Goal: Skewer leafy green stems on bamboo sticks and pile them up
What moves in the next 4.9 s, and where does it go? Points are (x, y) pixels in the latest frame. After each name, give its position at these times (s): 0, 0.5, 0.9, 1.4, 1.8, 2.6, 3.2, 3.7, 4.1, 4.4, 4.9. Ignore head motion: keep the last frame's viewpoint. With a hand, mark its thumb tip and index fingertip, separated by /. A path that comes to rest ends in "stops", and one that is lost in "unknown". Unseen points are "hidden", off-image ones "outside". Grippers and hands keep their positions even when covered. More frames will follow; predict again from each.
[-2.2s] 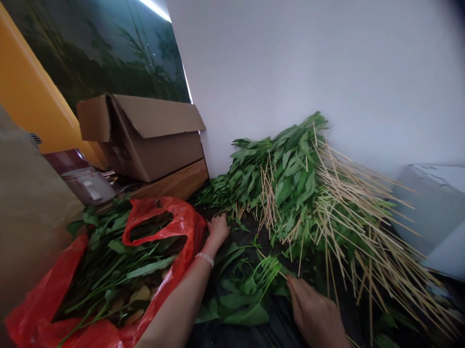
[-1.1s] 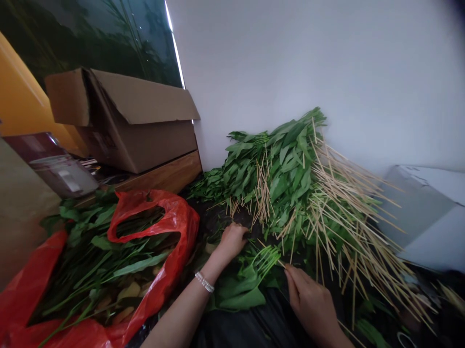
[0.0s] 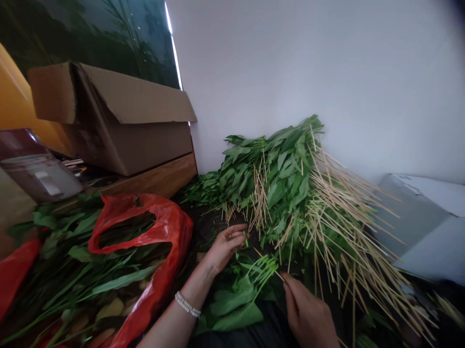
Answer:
bamboo skewer with leafy greens: (264, 269) (265, 268) (265, 268) (264, 268) (264, 268) (263, 269) (257, 279) (256, 280) (264, 268) stops
short green stem piece: (246, 242) (254, 246) (253, 243) (254, 244) (254, 245) (255, 248) hidden hidden hidden hidden hidden
short green stem piece: hidden hidden hidden hidden hidden hidden hidden (245, 249) (252, 237) (257, 243) (255, 242)
left hand: (246, 237)/(246, 229) (255, 251)/(257, 242) (253, 247)/(253, 241) (255, 250)/(254, 242) (256, 251)/(254, 244) (256, 252)/(253, 250) (239, 227)/(244, 232) (241, 252)/(246, 246) (249, 240)/(253, 237) (254, 247)/(258, 245) (254, 246)/(255, 244)
right hand: (289, 290)/(280, 276) (290, 290)/(281, 273) (291, 290)/(282, 273) (290, 291)/(281, 273) (290, 290)/(281, 273) (290, 293)/(279, 275) (282, 298)/(274, 287) (281, 299)/(272, 288) (287, 290)/(280, 278) stops

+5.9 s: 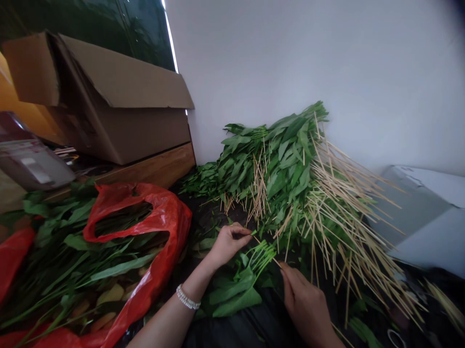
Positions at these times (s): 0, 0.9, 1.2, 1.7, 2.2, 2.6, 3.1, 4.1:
bamboo skewer with leafy greens: (263, 255) (260, 258) (260, 258) (253, 266) (254, 265) (254, 264) (254, 263) (261, 256)
short green stem piece: (254, 233) (254, 240) (257, 244) hidden hidden hidden hidden hidden
short green stem piece: hidden hidden hidden hidden hidden hidden (239, 237) (255, 233)
left hand: (253, 237)/(254, 236) (256, 241)/(254, 243) (257, 242)/(256, 246) (242, 235)/(247, 227) (244, 244)/(243, 235) (239, 240)/(242, 236) (239, 238)/(242, 237) (253, 236)/(256, 233)
right hand: (286, 277)/(278, 265) (285, 280)/(276, 266) (283, 280)/(275, 267) (278, 285)/(269, 273) (277, 285)/(270, 273) (278, 284)/(270, 272) (278, 283)/(270, 272) (284, 278)/(277, 266)

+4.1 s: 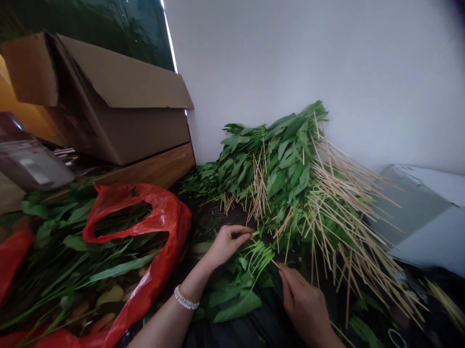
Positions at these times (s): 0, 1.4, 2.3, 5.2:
bamboo skewer with leafy greens: (262, 256) (263, 256) (262, 257) (300, 262)
left hand: (253, 236)/(256, 233) (255, 238)/(255, 236) (256, 242)/(255, 242) (237, 224)/(237, 217)
right hand: (285, 277)/(277, 265) (287, 277)/(278, 265) (286, 280)/(276, 266) (332, 292)/(323, 272)

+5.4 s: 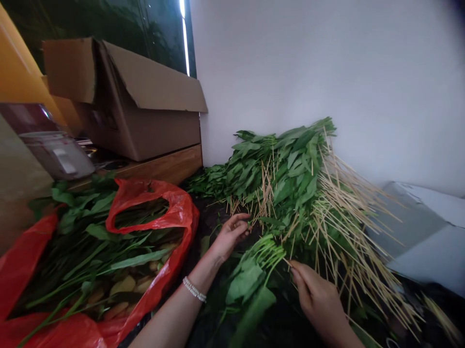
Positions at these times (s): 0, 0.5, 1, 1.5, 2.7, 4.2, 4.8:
bamboo skewer with leafy greens: (270, 255) (273, 255) (273, 255) (272, 254) (271, 255) (259, 233) (224, 155)
short green stem piece: (251, 221) (258, 226) (261, 235) (262, 236) (262, 236) hidden hidden
left hand: (249, 224)/(250, 218) (257, 233)/(257, 225) (260, 236)/(261, 234) (260, 235)/(261, 235) (261, 236)/(260, 236) (261, 242)/(260, 228) (265, 251)/(263, 242)
right hand: (298, 276)/(288, 265) (295, 278)/(287, 266) (295, 279)/(287, 264) (295, 280)/(286, 264) (294, 280)/(285, 264) (317, 279)/(307, 263) (273, 190)/(259, 180)

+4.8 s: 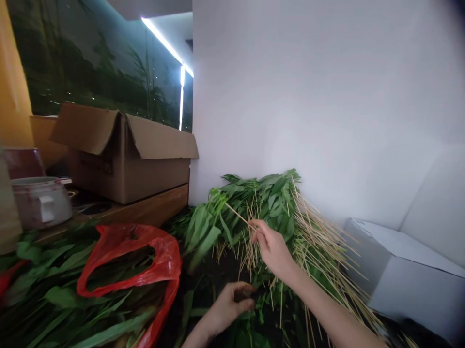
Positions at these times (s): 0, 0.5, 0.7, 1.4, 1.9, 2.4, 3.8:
bamboo skewer with leafy greens: (219, 204) (246, 183) (246, 186) (250, 188) stops
loose green leaf scraps: hidden hidden hidden (241, 315) (225, 310) (227, 277) (228, 289)
left hand: (258, 303)/(255, 292) (253, 301)/(251, 294) (250, 291)/(249, 287) (239, 270)/(242, 270) (219, 273)/(212, 269) (209, 262)/(214, 249) (212, 347)/(214, 346)
right hand: (261, 234)/(248, 224) (246, 203)/(248, 197) (247, 213)/(250, 208) (262, 322)/(261, 335) (247, 309)/(242, 317) (242, 282)/(235, 279) (309, 333)/(304, 333)

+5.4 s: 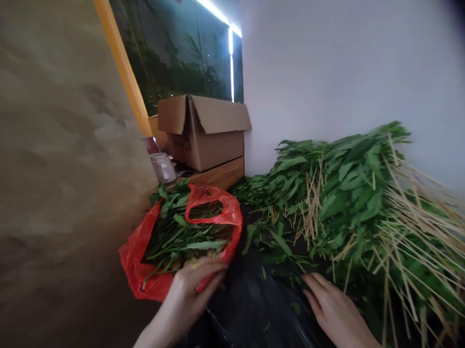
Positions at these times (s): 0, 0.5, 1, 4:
bunch of leafy green stems: (174, 237) (174, 237) (171, 232) (287, 250)
left hand: (219, 277)/(228, 271) (145, 237)/(149, 233) (161, 232)/(155, 232) (284, 250)/(284, 248)

